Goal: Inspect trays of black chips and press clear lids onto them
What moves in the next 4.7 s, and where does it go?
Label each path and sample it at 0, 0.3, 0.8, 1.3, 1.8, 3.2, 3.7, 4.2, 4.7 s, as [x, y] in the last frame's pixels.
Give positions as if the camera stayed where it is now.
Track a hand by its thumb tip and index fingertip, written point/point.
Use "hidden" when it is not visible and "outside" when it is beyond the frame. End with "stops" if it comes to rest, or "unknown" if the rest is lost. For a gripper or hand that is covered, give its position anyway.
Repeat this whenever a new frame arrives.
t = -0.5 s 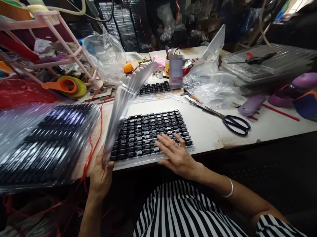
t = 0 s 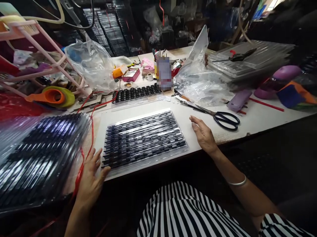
clear plastic lid: [144, 139] [144, 141] [147, 139] [147, 139] [145, 138] [143, 139] [141, 140] [200, 155] [226, 168]
tray of black chips: [144, 141] [144, 141] [144, 141] [144, 141] [144, 141] [144, 141] [142, 143] [216, 159] [240, 171]
left hand: [109, 164]/[100, 148] [108, 145]/[106, 136] [111, 143]/[108, 135] [131, 137]/[120, 125] [136, 130]/[132, 119] [142, 139]/[142, 126] [111, 139]/[110, 130] unknown
right hand: [192, 124]/[189, 116] [174, 124]/[172, 117] [165, 127]/[161, 119] [160, 132]/[156, 120] [161, 130]/[157, 119] [142, 138]/[142, 124] [162, 131]/[160, 121] [242, 174]/[237, 159] [274, 163]/[263, 163]

